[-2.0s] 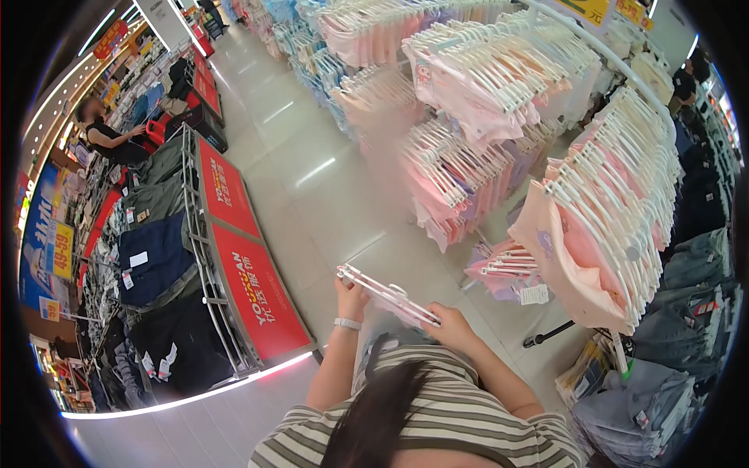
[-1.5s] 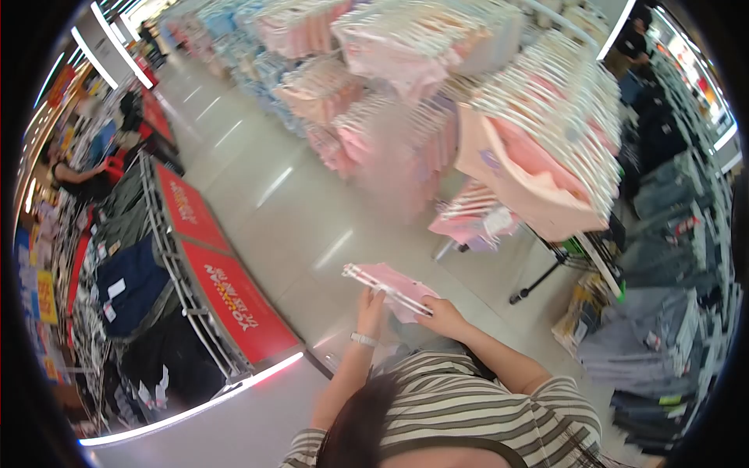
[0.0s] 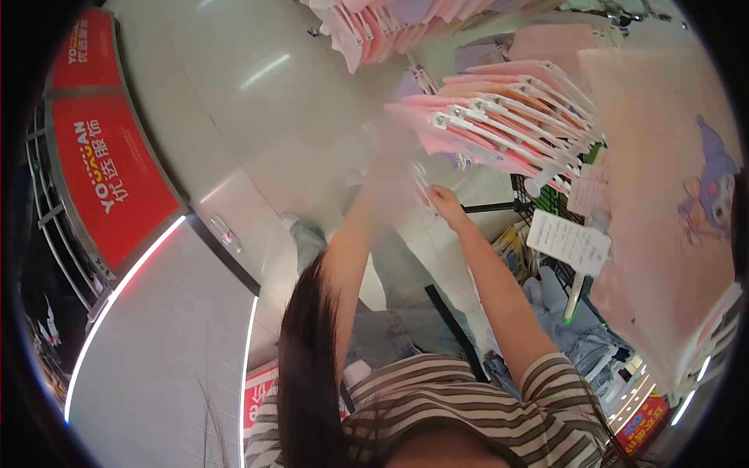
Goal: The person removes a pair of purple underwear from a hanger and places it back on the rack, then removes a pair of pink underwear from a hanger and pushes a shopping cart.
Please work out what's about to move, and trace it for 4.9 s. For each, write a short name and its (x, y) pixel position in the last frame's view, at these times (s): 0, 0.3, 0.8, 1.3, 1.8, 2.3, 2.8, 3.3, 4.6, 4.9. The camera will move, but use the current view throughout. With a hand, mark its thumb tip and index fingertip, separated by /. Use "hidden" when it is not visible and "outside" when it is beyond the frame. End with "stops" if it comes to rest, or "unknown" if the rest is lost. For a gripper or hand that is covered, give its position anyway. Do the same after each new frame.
pale purple underwear on white hangers: (419, 187) (421, 169) (425, 143) hidden hidden hidden hidden hidden hidden hidden
pale pink underwear on white hangers: hidden hidden hidden hidden hidden hidden hidden hidden (373, 219) (385, 245)
left hand: (400, 153)/(396, 161) (402, 137)/(401, 145) (409, 109)/(414, 111) (313, 197)/(315, 195) (176, 84)/(193, 78) unknown
right hand: (428, 191)/(425, 200) (430, 171)/(430, 183) (444, 147)/(437, 150) (440, 186)/(448, 174) (341, 108)/(340, 98) unknown

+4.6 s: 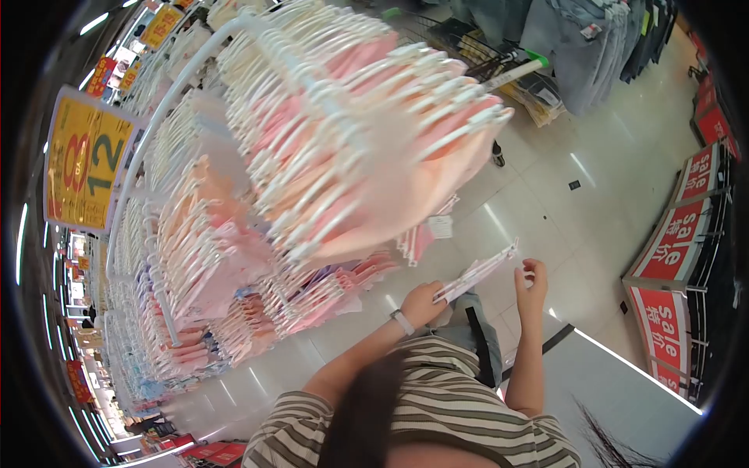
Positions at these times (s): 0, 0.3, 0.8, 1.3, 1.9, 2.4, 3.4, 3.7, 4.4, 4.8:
pale pink underwear on white hangers: (475, 274) (497, 259) (472, 236) (438, 219) (438, 226) (384, 307) (222, 269) (237, 272) (234, 285) (218, 286)
left hand: (446, 301)/(443, 293) (482, 278)/(477, 273) (463, 253)/(457, 251) (419, 244)/(413, 240) (407, 253)/(401, 249) (381, 311)/(383, 300) (173, 308)/(165, 304) (177, 317)/(168, 314) (188, 330)/(176, 322) (176, 322)/(159, 314)
right hand: (514, 271)/(523, 259) (513, 252)/(508, 261) (479, 225)/(472, 230) (446, 212)/(441, 217) (467, 237)/(462, 237) (507, 275)/(502, 275) (186, 286)/(187, 282) (211, 260)/(208, 260) (210, 279)/(209, 279) (193, 276)/(195, 277)

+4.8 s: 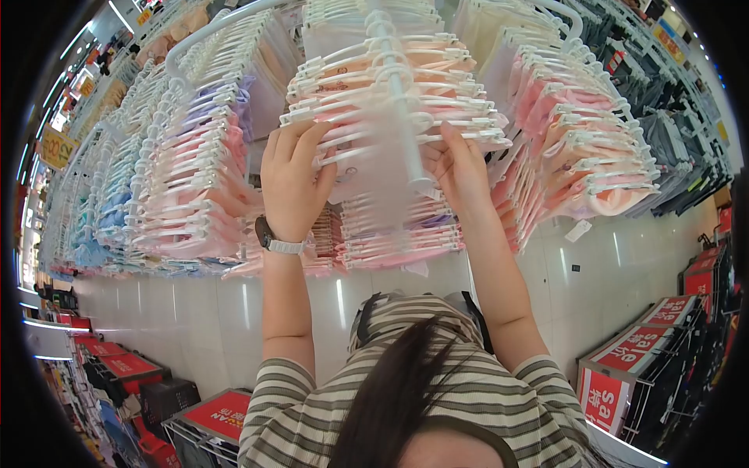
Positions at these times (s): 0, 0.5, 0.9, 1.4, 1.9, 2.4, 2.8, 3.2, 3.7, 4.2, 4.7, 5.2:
pale pink underwear on white hangers: (386, 161) (393, 192) (411, 186) (430, 182) stops
left hand: (324, 160)/(326, 126) (333, 189)/(336, 150) (319, 222)/(282, 193) (402, 271)/(394, 241) (457, 281)/(446, 258) (530, 247)/(531, 221) (506, 228)/(515, 209) (501, 230)/(508, 212) (461, 258)/(462, 235) (484, 314)/(478, 298) (472, 324)/(463, 321) (464, 321)/(458, 320)
right hand: (446, 125)/(423, 128) (461, 155)/(437, 166) (467, 243)/(463, 241) (472, 323)/(473, 319) (518, 336)/(514, 336) (534, 370)/(529, 369) (523, 380)/(518, 380) (524, 376)/(520, 375) (530, 367)/(525, 367) (532, 366)/(527, 366) (522, 373)/(517, 373) (524, 368)/(519, 367)

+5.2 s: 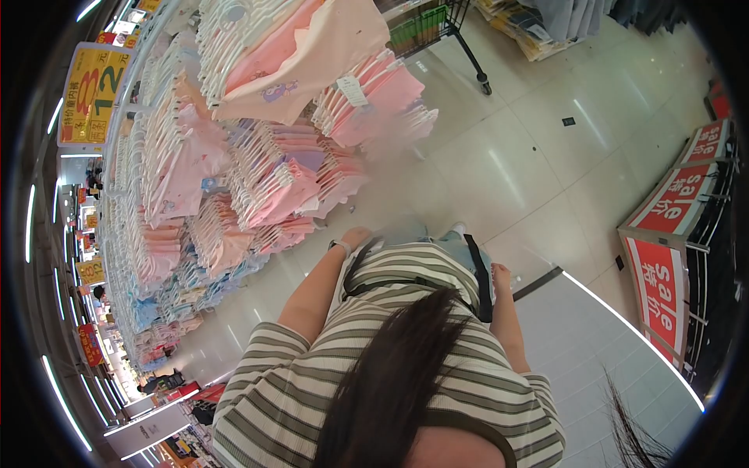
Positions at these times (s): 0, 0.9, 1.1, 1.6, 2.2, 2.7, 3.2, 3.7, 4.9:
shopping cart with green trim: (421, 21) (421, 21) (421, 21) (421, 21) (421, 21) (421, 21) outside outside outside
left hand: (368, 232)/(371, 234) (370, 235)/(373, 237) (374, 234)/(378, 234) (386, 233)/(386, 235) (446, 148)/(445, 150) (431, 9)/outside (393, 14)/(383, 7) (412, 12)/(407, 13) outside
right hand: (493, 263)/(489, 262) (492, 259)/(488, 260) (495, 256)/(492, 258) (504, 256)/(502, 255) (528, 235)/(526, 236) (555, 123)/(551, 124) outside outside outside

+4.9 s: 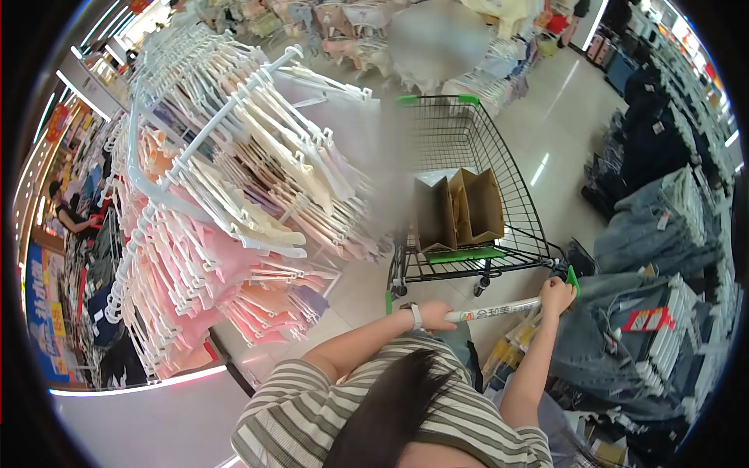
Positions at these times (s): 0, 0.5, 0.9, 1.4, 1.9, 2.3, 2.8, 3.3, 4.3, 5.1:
shopping cart with green trim: (456, 201) (470, 154) (474, 126) (454, 97) (413, 76) (392, 67) (371, 45) (356, 45) (324, 45) (316, 44)
left hand: (455, 327)/(446, 321) (484, 271)/(477, 263) (502, 225)/(489, 220) (478, 169)/(464, 152) (442, 131)/(431, 118) (415, 112)/(408, 106) (390, 92)/(384, 88) (383, 90)/(376, 86) (354, 78)/(352, 79) (337, 81)/(332, 77)
right hand: (550, 279)/(550, 282) (554, 212)/(555, 214) (545, 174)/(546, 176) (529, 133)/(530, 135) (495, 98)/(492, 95) (468, 78)/(466, 78) (391, 83)/(377, 79) (380, 69)/(370, 72) (342, 71)/(331, 76) (358, 49)/(348, 43)

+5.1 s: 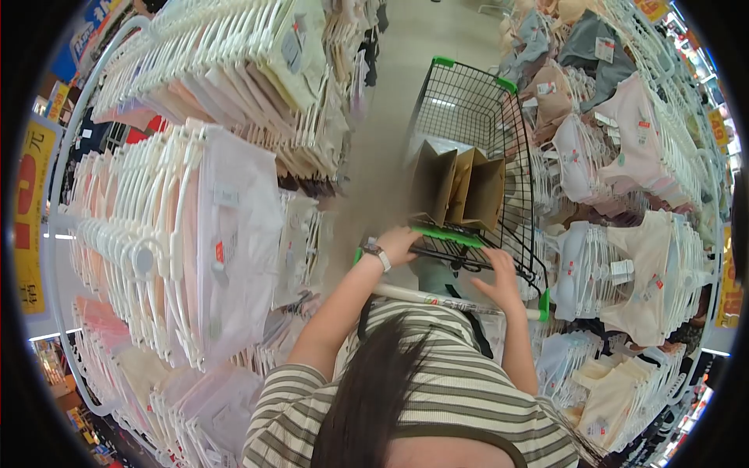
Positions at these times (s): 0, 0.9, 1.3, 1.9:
shopping cart with green trim: (462, 175) (483, 106) (481, 80) (469, 41)
left hand: (414, 253)/(419, 235) (430, 164)/(435, 154) (434, 129)/(439, 124) (434, 76)/(435, 74)
right hand: (476, 280)/(487, 248) (508, 190)/(510, 185) (509, 154)/(512, 151) (502, 97)/(502, 94)

